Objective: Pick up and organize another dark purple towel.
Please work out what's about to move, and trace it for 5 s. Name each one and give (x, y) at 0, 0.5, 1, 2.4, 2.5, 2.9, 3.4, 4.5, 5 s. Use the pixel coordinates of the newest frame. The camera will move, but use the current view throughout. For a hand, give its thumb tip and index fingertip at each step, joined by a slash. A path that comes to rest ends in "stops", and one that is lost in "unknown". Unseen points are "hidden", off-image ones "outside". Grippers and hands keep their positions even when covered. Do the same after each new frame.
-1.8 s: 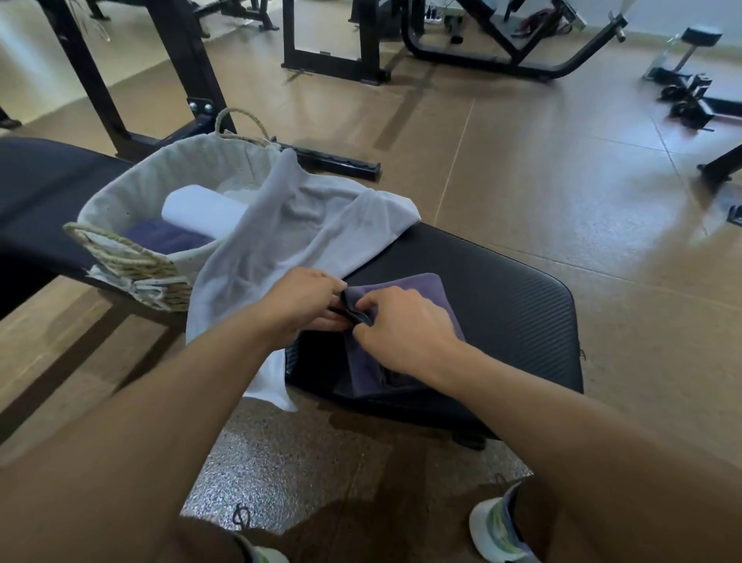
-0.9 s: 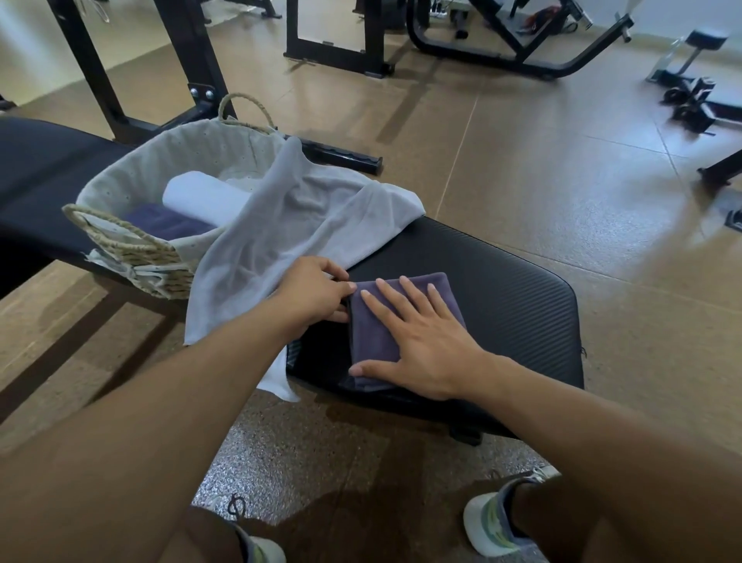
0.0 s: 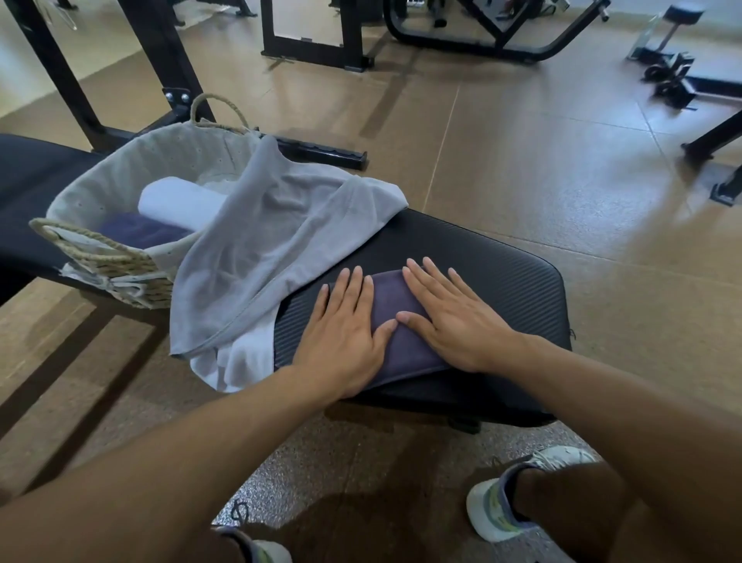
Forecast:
dark purple towel: (397, 325) (396, 323) (412, 346) (407, 319) (408, 322) (408, 327) (396, 330) (390, 328) (401, 330)
left hand: (391, 313)/(366, 271) (394, 315)/(367, 270) (377, 299)/(358, 296) (347, 319)/(352, 300) (345, 318)/(349, 306) (386, 302)/(360, 305) (380, 318)/(370, 281) (382, 320)/(366, 292) (384, 343)/(354, 312)
right hand: (401, 311)/(406, 264) (400, 312)/(404, 266) (439, 349)/(469, 335) (444, 329)/(443, 298) (446, 338)/(444, 303) (424, 341)/(447, 319) (389, 343)/(401, 275) (378, 345)/(397, 282) (424, 349)/(428, 294)

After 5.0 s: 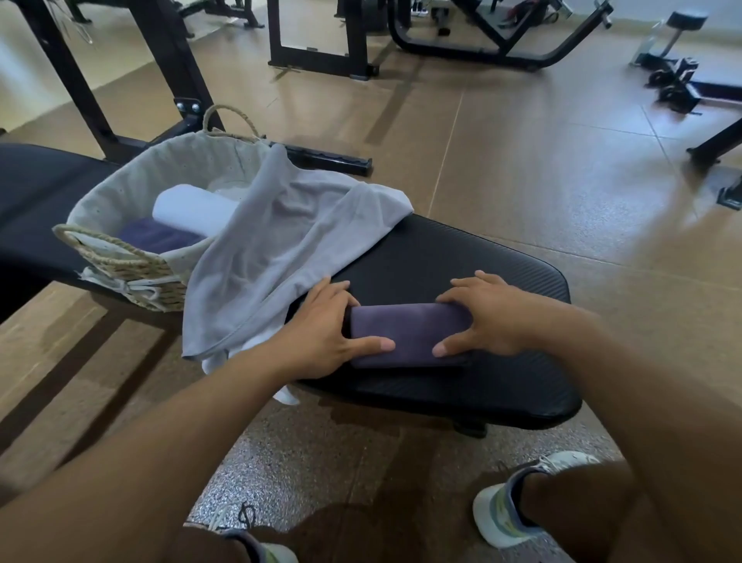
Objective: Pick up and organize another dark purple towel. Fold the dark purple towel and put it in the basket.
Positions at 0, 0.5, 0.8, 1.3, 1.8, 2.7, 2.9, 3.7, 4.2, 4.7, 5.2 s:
dark purple towel: (408, 333) (401, 309) (401, 293) (395, 314) (370, 303) (246, 202) (208, 155) (221, 181) (208, 178) (219, 180) (219, 180)
left hand: (392, 345)/(361, 315) (390, 329)/(354, 298) (397, 312)/(374, 280) (372, 273)/(367, 271) (334, 248)/(342, 265) (184, 203)/(172, 178) (186, 219)/(149, 180) (192, 215)/(158, 193) (196, 216)/(168, 205) (196, 216)/(175, 215) (195, 220)/(178, 223)
right hand: (430, 351)/(434, 298) (427, 330)/(442, 288) (419, 284)/(424, 222) (385, 286)/(389, 235) (375, 282)/(372, 242) (251, 177)/(241, 161) (199, 125)/(200, 135) (230, 165)/(230, 170) (222, 196)/(220, 166) (203, 204)/(210, 179) (187, 198)/(196, 186)

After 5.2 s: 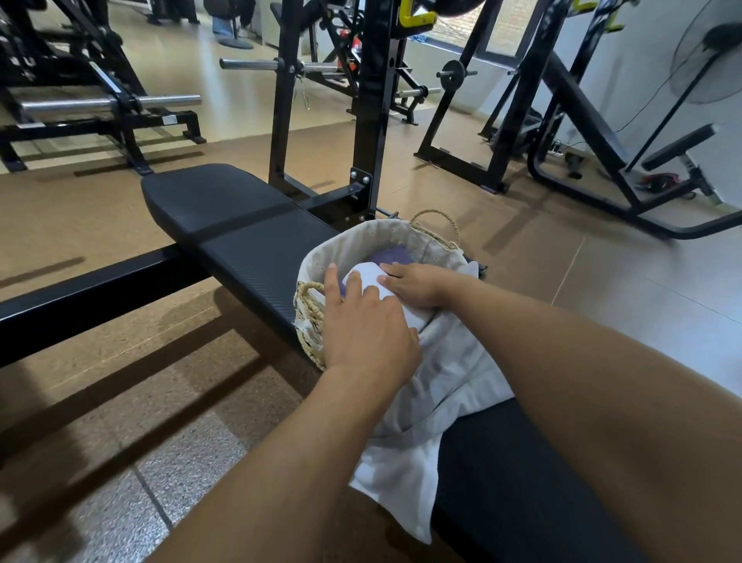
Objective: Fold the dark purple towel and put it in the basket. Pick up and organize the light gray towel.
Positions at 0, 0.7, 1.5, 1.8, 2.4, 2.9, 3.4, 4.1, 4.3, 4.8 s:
light gray towel: (444, 375) (444, 375) (469, 354) (523, 396) (576, 473) (637, 507) (654, 521) (631, 499) (620, 496) (623, 500)
left hand: (414, 316)/(384, 305) (409, 318)/(386, 311) (431, 311)/(403, 262) (514, 402)/(500, 381) (521, 521)/(522, 454) (552, 433)/(530, 437) (499, 429)/(512, 414) (499, 450)/(502, 441) (492, 437)/(485, 410) (473, 419)/(461, 434)
right hand: (382, 276)/(383, 263) (409, 285)/(408, 277) (478, 372)/(480, 352) (512, 442)/(518, 438) outside/(596, 520) (643, 551)/outside outside (685, 520)/(685, 459) (660, 542)/(645, 493) (691, 536)/(682, 525)

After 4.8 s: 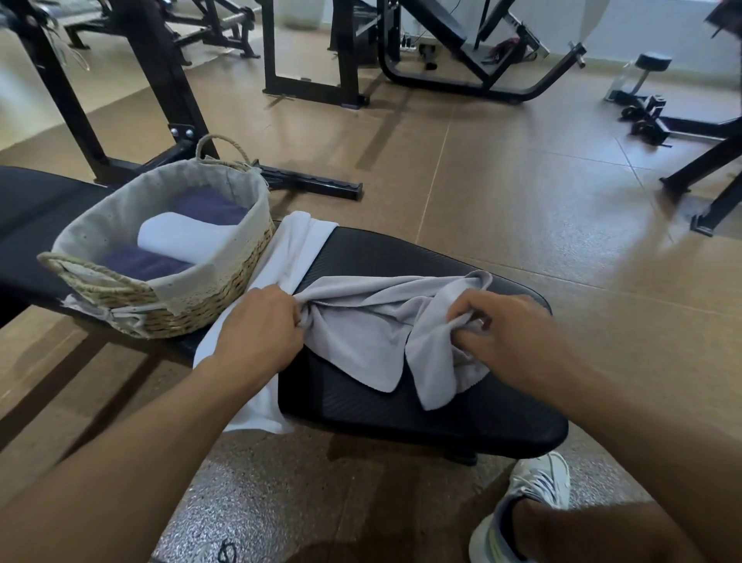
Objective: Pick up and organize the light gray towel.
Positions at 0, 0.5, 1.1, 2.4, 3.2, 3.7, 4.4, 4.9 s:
light gray towel: (394, 325) (392, 317) (411, 364) (412, 373) (414, 375) (415, 375) (415, 379) (418, 374)
left hand: (295, 318)/(288, 335) (324, 267)/(331, 280) (376, 314)/(384, 326) (376, 310)/(385, 328) (400, 344)/(370, 342) (400, 348)/(376, 331) (403, 356)/(382, 330) (409, 353)/(373, 349)
right hand: (449, 329)/(447, 324) (436, 322)/(444, 332) (415, 312)/(411, 310) (400, 319)/(399, 323) (393, 334)/(385, 329) (395, 332)/(392, 338) (401, 353)/(389, 338) (405, 345)/(405, 338)

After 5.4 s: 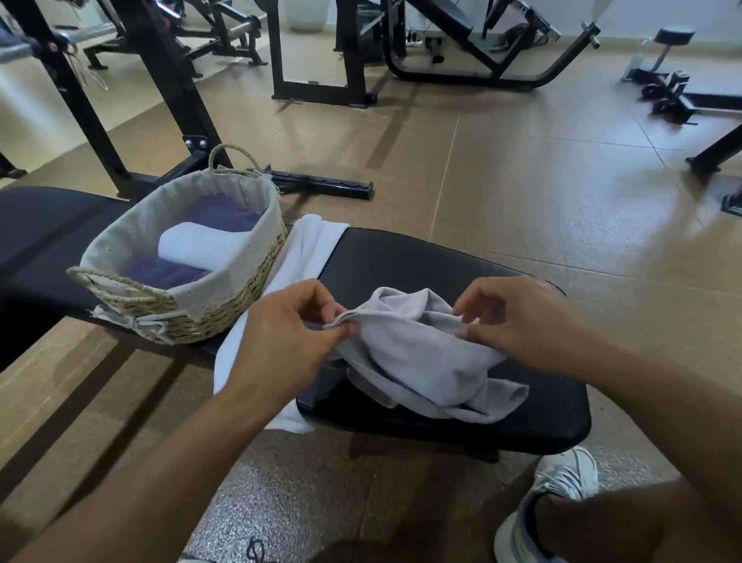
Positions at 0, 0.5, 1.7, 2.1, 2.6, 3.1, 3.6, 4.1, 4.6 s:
light gray towel: (417, 354) (416, 365) (383, 380) (401, 372) (467, 358) (435, 366) (437, 364) (440, 362) (430, 365)
left hand: (355, 327)/(330, 331) (343, 357)/(330, 352) (278, 298)/(267, 303) (274, 271)/(272, 287) outside/(34, 165) (327, 285)/(322, 291) (326, 267)/(330, 276) (365, 287)/(369, 257) (403, 341)/(384, 296)
right hand: (453, 330)/(457, 323) (457, 340)/(456, 325) (489, 341)/(492, 323) (533, 279)/(545, 288) unknown

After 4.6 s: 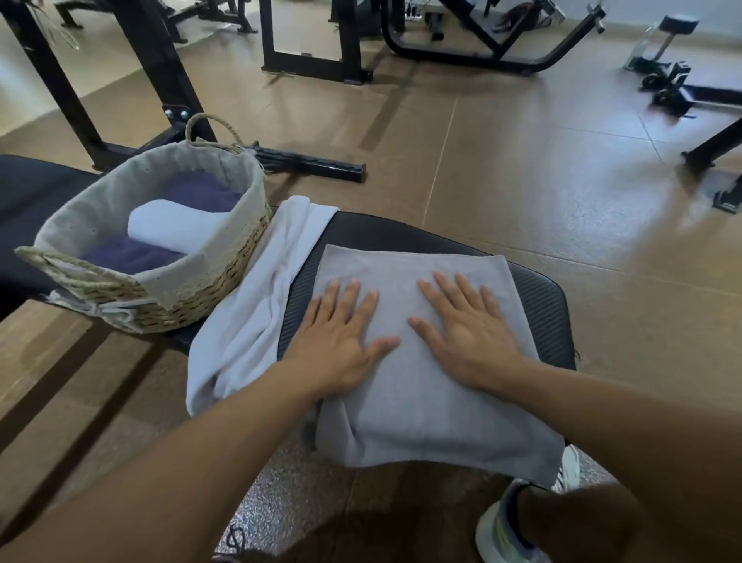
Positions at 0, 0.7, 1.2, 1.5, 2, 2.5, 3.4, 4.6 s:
light gray towel: (420, 360) (424, 358) (433, 355) (439, 330) (425, 336) (431, 327) (424, 326) (426, 322)
left hand: (392, 335)/(373, 285) (388, 305)/(363, 265) (328, 370)/(378, 312) (330, 328)/(362, 284) (343, 421)/(347, 313) (340, 452)/(333, 334) (371, 444)/(380, 353) (395, 388)/(392, 335)
right hand: (416, 316)/(424, 275) (412, 274)/(428, 247) (494, 249)/(503, 257) (509, 233)/(515, 237) (385, 323)/(380, 307) (375, 452)/(329, 396) (455, 296)/(462, 272) (533, 259)/(524, 253)

